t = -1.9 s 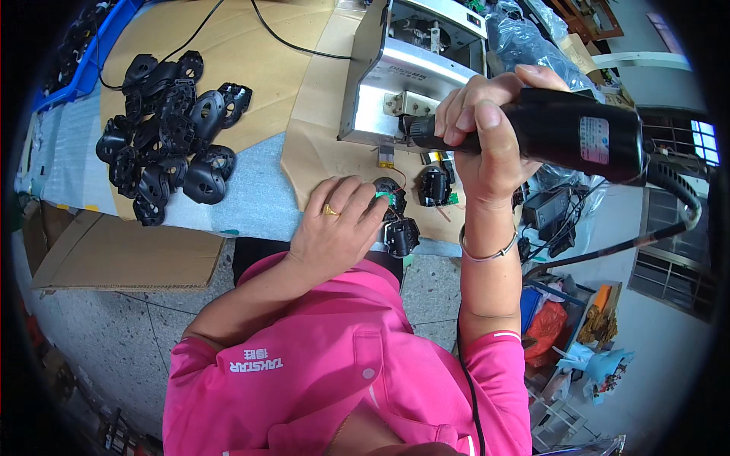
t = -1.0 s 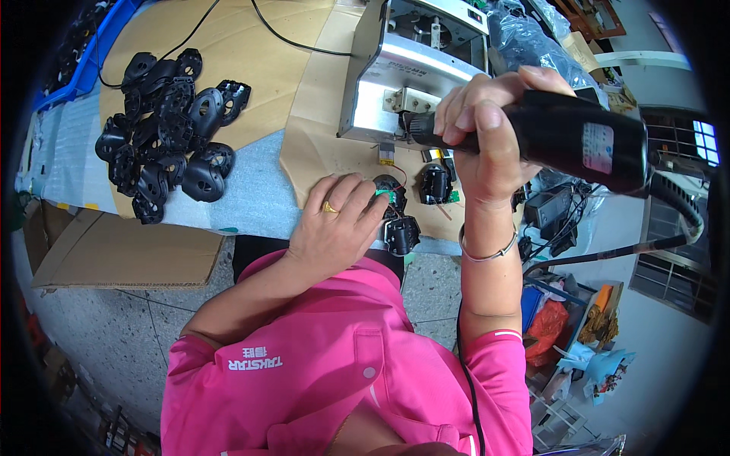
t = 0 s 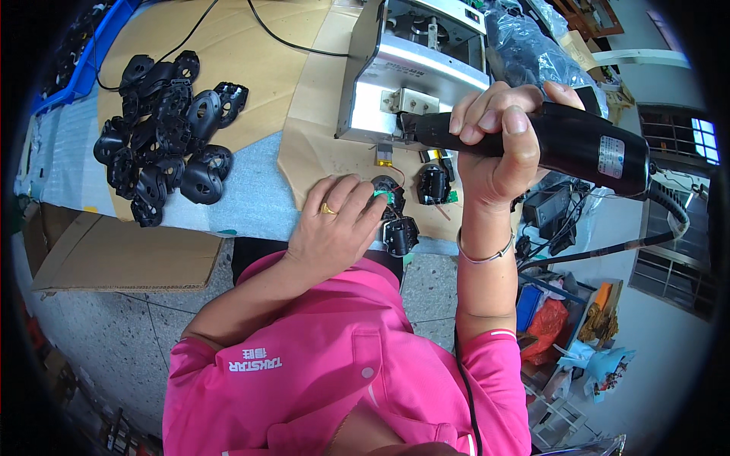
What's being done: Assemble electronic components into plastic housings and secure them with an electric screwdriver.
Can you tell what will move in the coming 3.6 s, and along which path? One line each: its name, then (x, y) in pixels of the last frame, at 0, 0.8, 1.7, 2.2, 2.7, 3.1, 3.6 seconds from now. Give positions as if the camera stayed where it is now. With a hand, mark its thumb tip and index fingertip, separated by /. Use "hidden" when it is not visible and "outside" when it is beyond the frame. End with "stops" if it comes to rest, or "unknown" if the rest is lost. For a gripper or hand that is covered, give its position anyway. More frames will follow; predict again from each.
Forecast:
black electric screwdriver: (543, 137) (543, 138) (540, 137) (535, 98) (540, 116) (547, 136) (546, 154)
right hand: (513, 110)/(557, 79) (505, 115)/(544, 76) (501, 106)/(545, 73) (486, 78)/(514, 38) (493, 96)/(521, 53) (513, 107)/(552, 73) (490, 115)/(540, 85)

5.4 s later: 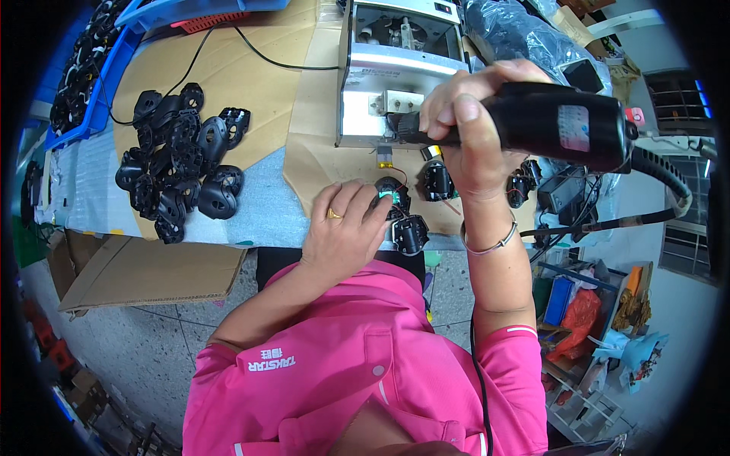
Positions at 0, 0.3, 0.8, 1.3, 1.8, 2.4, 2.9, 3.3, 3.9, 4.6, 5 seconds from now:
black electric screwdriver: (520, 123) (518, 96) (527, 120) (522, 110) (524, 118) (498, 62) (532, 110) (535, 120) (542, 123) (558, 142) (537, 130)
right hand: (457, 101)/(501, 54) (452, 86)/(484, 41) (497, 92)/(533, 60) (474, 90)/(512, 45) (480, 97)/(522, 53) (443, 83)/(478, 32) (491, 90)/(512, 54) (527, 94)/(543, 64) (557, 103)/(566, 77) (584, 125)/(588, 101) (522, 108)/(547, 72)

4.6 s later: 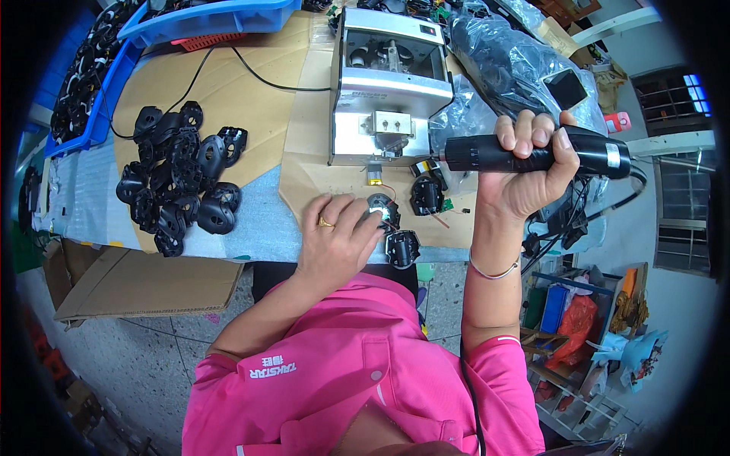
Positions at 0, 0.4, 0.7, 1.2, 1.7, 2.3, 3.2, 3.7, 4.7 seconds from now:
black electric screwdriver: (538, 153) (516, 143) (510, 142) (501, 141) (488, 110) (512, 135) (511, 132) (498, 131) (506, 134)
right hand: (563, 135)/(567, 111) (501, 124)/(525, 87) (479, 116)/(511, 88) (463, 117)/(500, 91) (412, 102)/(448, 64) (464, 112)/(501, 81) (461, 111)/(495, 77) (445, 112)/(485, 79) (452, 114)/(487, 81)

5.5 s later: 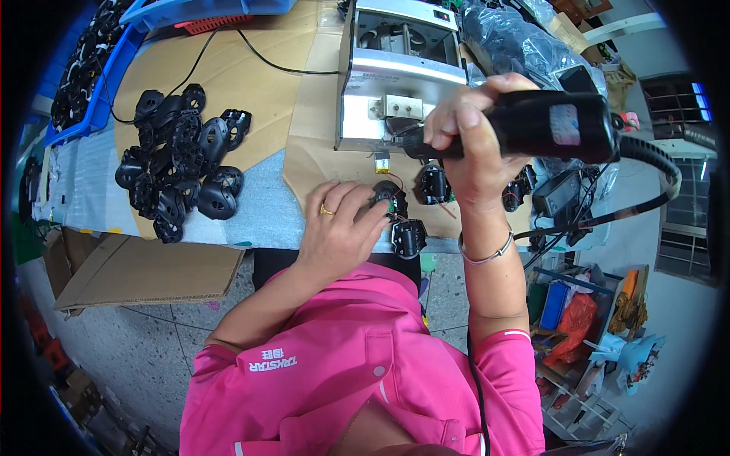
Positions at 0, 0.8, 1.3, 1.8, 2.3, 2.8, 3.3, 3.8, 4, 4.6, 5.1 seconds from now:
black electric screwdriver: (516, 129) (508, 106) (531, 150) (541, 190) (532, 222) (535, 226) (536, 223) (537, 221) (538, 221) (528, 213) (531, 222)
black housing assembly with green circuit board and battery: (407, 233) (407, 233) (407, 233) (407, 233) (407, 233) (407, 233) (407, 233) (410, 236) (404, 221) (283, 24) outside
left hand: (378, 224)/(384, 205) (378, 223)/(382, 204) (378, 223)/(383, 202) (371, 235)/(370, 210) (378, 235)/(379, 210) (374, 215)/(377, 196) (375, 216)/(382, 198) (396, 261)/(413, 246) (395, 251)/(401, 213) unknown
right hand: (459, 105)/(499, 74) (448, 96)/(479, 64) (515, 128)/(543, 94) (537, 181)/(558, 135) (527, 219)/(547, 180) (522, 224)/(544, 187) (523, 217)/(544, 184) (523, 214)/(543, 184) (524, 213)/(544, 185) (513, 207)/(529, 178) (512, 211)/(532, 187)

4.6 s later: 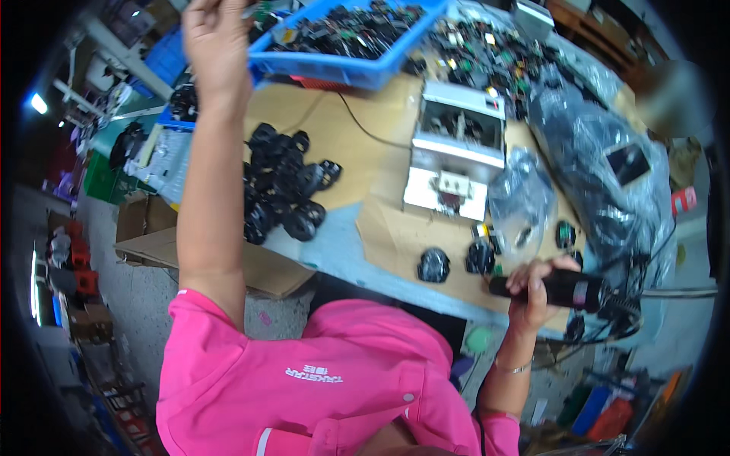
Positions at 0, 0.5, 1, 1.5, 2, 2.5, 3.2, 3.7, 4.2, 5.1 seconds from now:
black electric screwdriver: (552, 288) (553, 297) (542, 269) (528, 222) (523, 209) (513, 206) (524, 208) (533, 226) (530, 231) (524, 237)
black housing assembly with green circuit board and battery: (373, 103) (332, 21) hidden hidden hidden hidden hidden hidden hidden hidden
left hand: outside (341, 29)/(329, 12) (369, 67)/(343, 34) (419, 295)/(427, 283) (420, 289)/(426, 279) (422, 288)/(429, 275) (423, 286)/(429, 266) (441, 257)/(436, 217) (436, 250)/(436, 238) (436, 253)/(438, 240)
right hand: (537, 280)/(560, 257) (536, 284)/(560, 265) (536, 257)/(565, 229) (512, 199)/(556, 178) (497, 187)/(537, 156) (474, 182)/(515, 152) (497, 184)/(535, 158) (541, 208)/(559, 171) (537, 215)/(555, 175) (525, 217)/(549, 176)

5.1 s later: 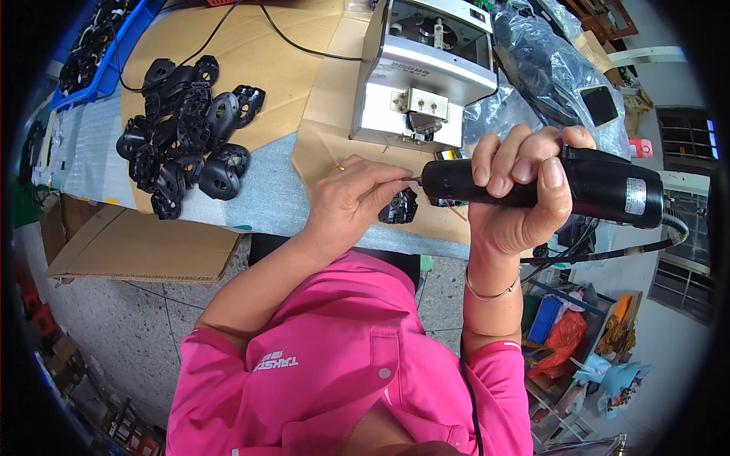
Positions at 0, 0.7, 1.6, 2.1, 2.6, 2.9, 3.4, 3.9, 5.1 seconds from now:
black electric screwdriver: (547, 186) (554, 188) (555, 200) (552, 206) (549, 210) (550, 211) (552, 215) (551, 222) (550, 232)
left hand: (402, 189)/(403, 174) (406, 197)/(403, 171) outside outside outside outside outside outside unknown
right hand: (556, 165)/(577, 117) (560, 173)/(588, 115) (553, 190)/(575, 148) (549, 198)/(566, 159) (544, 201)/(563, 163) (543, 201)/(564, 165) (542, 208)/(564, 169) (542, 213)/(563, 176) (540, 223)/(560, 186)

